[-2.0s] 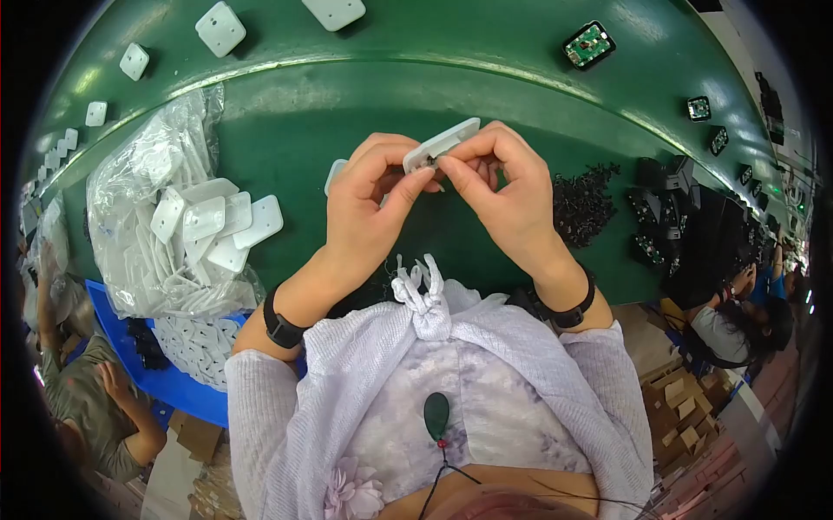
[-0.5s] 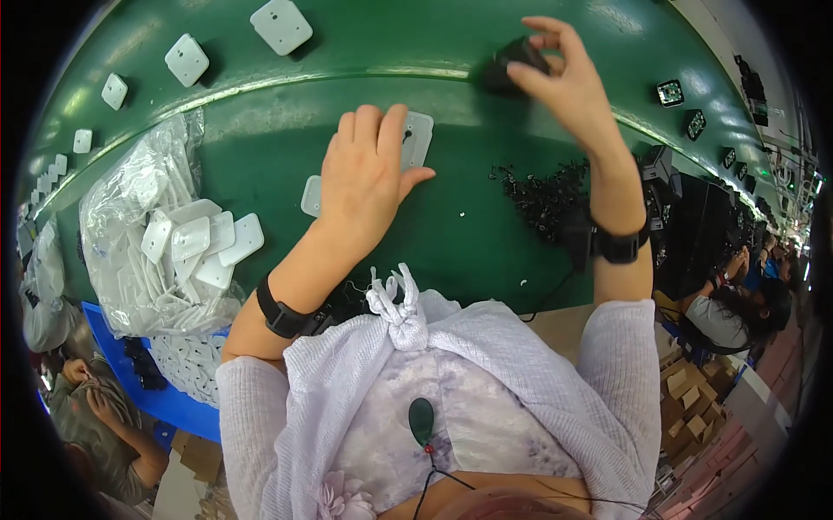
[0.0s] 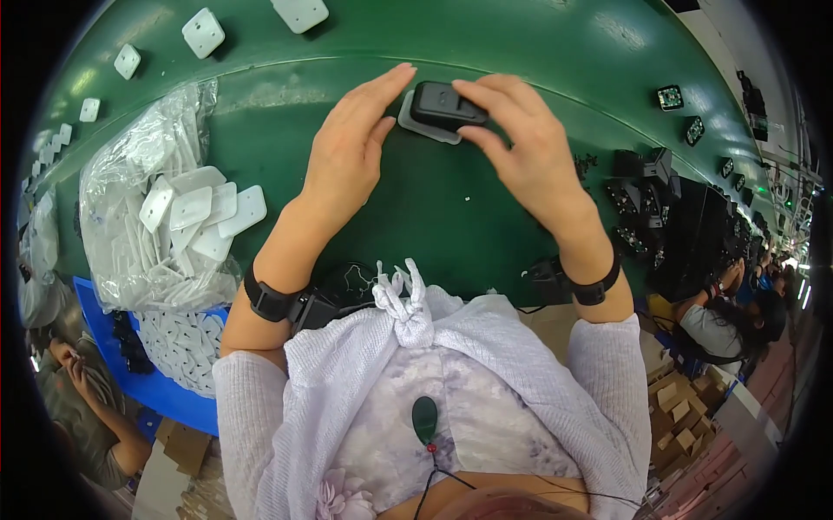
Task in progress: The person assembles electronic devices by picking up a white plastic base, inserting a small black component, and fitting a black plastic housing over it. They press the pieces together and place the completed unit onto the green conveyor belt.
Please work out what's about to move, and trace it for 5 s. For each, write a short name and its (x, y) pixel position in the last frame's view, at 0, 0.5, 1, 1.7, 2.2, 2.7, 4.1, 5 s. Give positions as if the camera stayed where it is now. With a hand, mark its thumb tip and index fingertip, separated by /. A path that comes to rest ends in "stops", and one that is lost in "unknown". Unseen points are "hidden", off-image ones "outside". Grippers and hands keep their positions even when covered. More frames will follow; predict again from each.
white plastic base: (423, 123) (438, 114) (457, 103) (458, 8) outside stops
black plastic housing: (449, 107) (432, 114) (441, 76) outside (433, 5) stops
white plastic base: (319, 168) (319, 168) (319, 168) (319, 168) (346, 194) (396, 193) (422, 126) (427, 155)
small black component: hidden hidden hidden hidden hidden hidden (419, 140) (417, 163)
left hand: (384, 122)/(412, 73) (375, 137)/(424, 103) (428, 118)/(425, 98) (333, 178)/(350, 145) (336, 201)/(345, 182) (381, 181)/(385, 163) (408, 151)/(409, 132) (411, 175)/(407, 166)
right hand: (471, 129)/(463, 84) (450, 142)/(440, 104) (472, 109)/(472, 63) outside (501, 23)/(504, 2) (501, 155)/(502, 148) (436, 150)/(445, 143) (424, 166)/(438, 168)

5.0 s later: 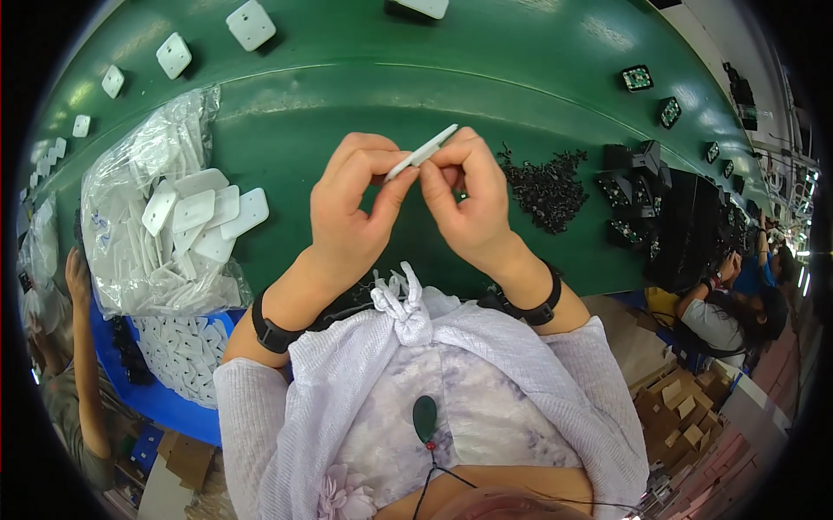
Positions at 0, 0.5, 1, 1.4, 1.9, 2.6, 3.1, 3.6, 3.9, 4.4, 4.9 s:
white plastic base: (422, 152) (427, 170) (360, 163) (363, 155) (408, 153) hidden hidden hidden hidden hidden hidden
black plastic housing: (636, 78) (636, 78) (628, 68) (566, 33) (442, 116) (403, 148) (426, 122) (391, 161) (389, 146) (386, 140) (393, 148)
green circuit board: (636, 78) (636, 78) (630, 65) hidden hidden hidden (398, 146) (410, 173) (387, 154) (387, 150) (393, 154)
small black component: (413, 161) (412, 173) (354, 158) (357, 151) (416, 152) hidden hidden hidden hidden hidden hidden
left hand: (407, 171)/(403, 163) (400, 175)/(407, 174) (350, 132)/(350, 126) (377, 185)/(355, 128) (372, 169)/(388, 118) (368, 170)/(398, 126) (402, 154)/(389, 109) (421, 177)/(411, 115) (401, 156)/(397, 117) (389, 142)/(378, 113) (396, 150)/(386, 118)
right hand: (419, 163)/(433, 164) (423, 182)/(440, 177) (611, 60)/(631, 58) (563, 33)/(576, 21) (467, 142)/(464, 102) (432, 174)/(416, 135) (455, 146)/(442, 108) (453, 154)/(403, 135) (418, 167)/(431, 121) (415, 165)/(434, 141) (420, 163)/(428, 140)

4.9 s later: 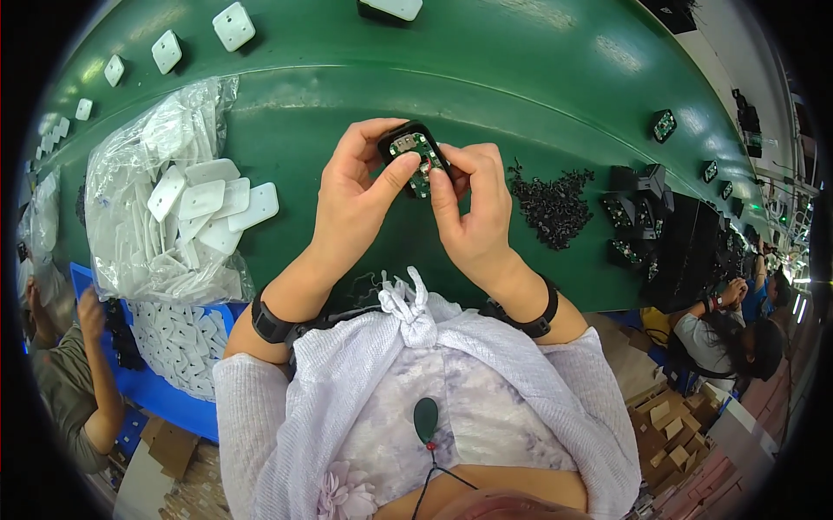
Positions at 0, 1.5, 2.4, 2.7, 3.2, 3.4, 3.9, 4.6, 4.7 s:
white plastic base: (392, 6) (392, 6) (392, 6) (392, 6) (392, 6) (392, 6) (392, 6) (343, 9) (337, 12)
black plastic housing: (380, 16) (380, 16) (380, 16) (380, 16) (380, 16) (380, 16) (380, 16) (337, 27) (330, 31)
white plastic base: hidden hidden (401, 171) (411, 162) (426, 146) (433, 140) (451, 123) (447, 35) (447, 35)
black plastic housing: (415, 156) (413, 164) (426, 157) (428, 160) (433, 166) (426, 144) (444, 86) (448, 38) hidden
left hand: (413, 157)/(405, 125) (410, 166)/(405, 135) (379, 158)/(389, 119) (374, 176)/(412, 142) (389, 187)/(416, 145) (410, 163)/(406, 123) (443, 153)/(435, 137) outside outside
right hand: (434, 171)/(445, 149) (427, 187)/(433, 136) (446, 174)/(442, 137) (434, 183)/(421, 148) (440, 184)/(427, 148) (449, 146)/(448, 113) (448, 121)/(465, 84) (475, 14)/(490, 1) (435, 1)/outside

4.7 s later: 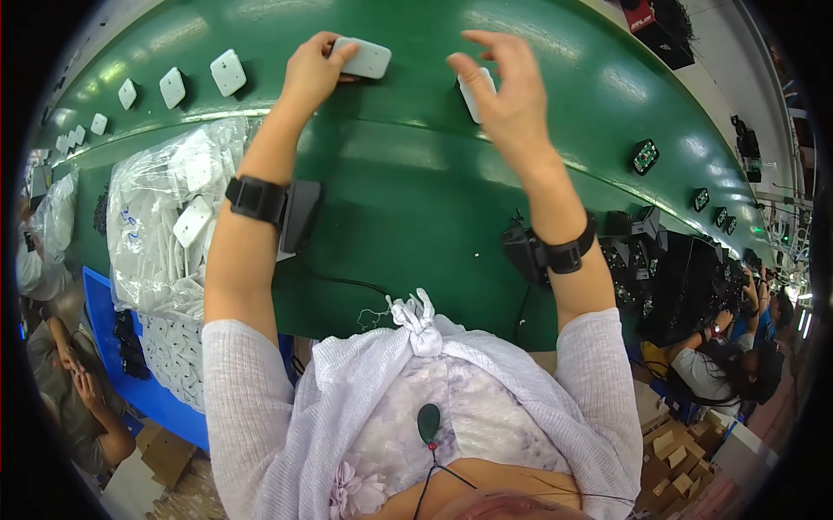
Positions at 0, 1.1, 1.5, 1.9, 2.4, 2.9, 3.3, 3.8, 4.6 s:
white plastic base: (362, 58) (414, 235) (413, 212) (428, 219) hidden hidden hidden (432, 240) (433, 236)
black plastic housing: (354, 75) (412, 189) (411, 201) (411, 208) (411, 214) (421, 218) (439, 231) (483, 204) (479, 193)
left hand: (358, 44)/(348, 41) (389, 196)/(388, 159) (388, 178)/(388, 166) (399, 192)/(395, 177) (395, 245)/(412, 219) (391, 249)/(412, 214) (423, 247)/(442, 189) (421, 244)/(431, 187) (419, 242)/(437, 196)
right hand: (454, 61)/(472, 33) (467, 207)/(416, 152) (435, 178)/(414, 162) (414, 210)/(413, 171) (434, 243)/(437, 199) (413, 250)/(435, 198) (450, 247)/(440, 212) (491, 220)/(496, 187) (456, 232)/(455, 225)

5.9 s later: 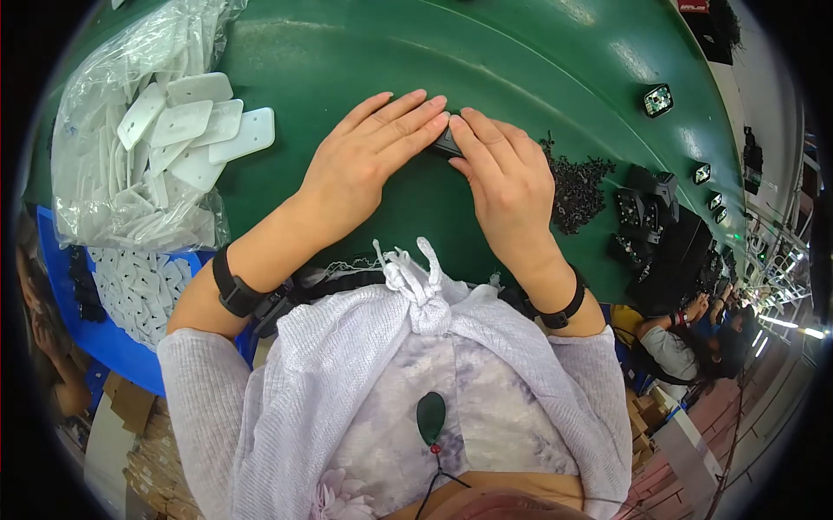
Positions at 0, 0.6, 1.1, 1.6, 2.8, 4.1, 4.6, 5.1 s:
white plastic base: hidden (490, 112) (529, 40) (470, 60) (472, 84) (417, 123) (428, 123) (430, 119)
black plastic housing: (449, 139) (482, 74) (533, 7) (432, 38) hidden (442, 106) (523, 95) (523, 95)
black plastic housing: (657, 100) (657, 100) (657, 100) (657, 100) (657, 100) (657, 100) (657, 100) (642, 76)
left hand: (389, 141)/(444, 114) (467, 126)/(463, 116) (457, 107)/(454, 74) (447, 62)/(454, 15) (440, 66)/(458, 26) (391, 123)/(404, 84) (398, 137)/(441, 86) (400, 136)/(430, 79)
right hand: (462, 159)/(459, 121) (514, 124)/(517, 73) (534, 36)/(543, 1) (479, 44)/(469, 16) (511, 59)/(481, 35) (437, 123)/(451, 86) (614, 82)/(623, 68) (636, 47)/(658, 45)

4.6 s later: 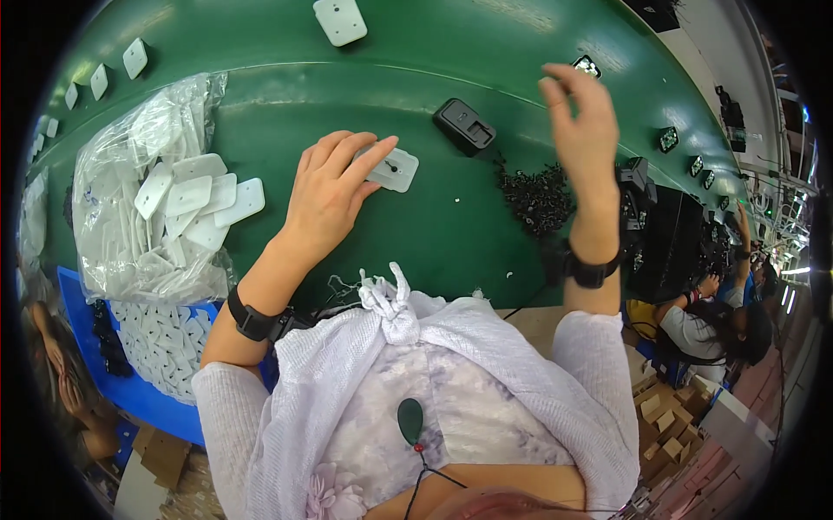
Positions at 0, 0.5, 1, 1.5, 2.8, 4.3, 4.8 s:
white plastic base: (389, 168) (390, 162) (386, 165) (369, 175) hidden (412, 22) (406, 21)
black plastic housing: (587, 68) (580, 71) (542, 52) (454, 207) (356, 174) hidden hidden
white plastic base: (198, 166) (198, 166) (198, 166) (198, 166) (198, 166) (198, 166) (221, 174)
left hand: (369, 184)/(390, 134) (371, 183)/(381, 130) (365, 185)/(374, 134) (359, 190)/(366, 141) (352, 203)/(361, 157) (192, 172)/(174, 157) (187, 177)/(188, 175)
right hand: (543, 87)/(548, 71) (565, 46)/(587, 36) (540, 43)/(542, 34) (469, 218)/(467, 189) (387, 178)/(374, 160) (408, 16)/(412, 6) (516, 61)/(520, 53)

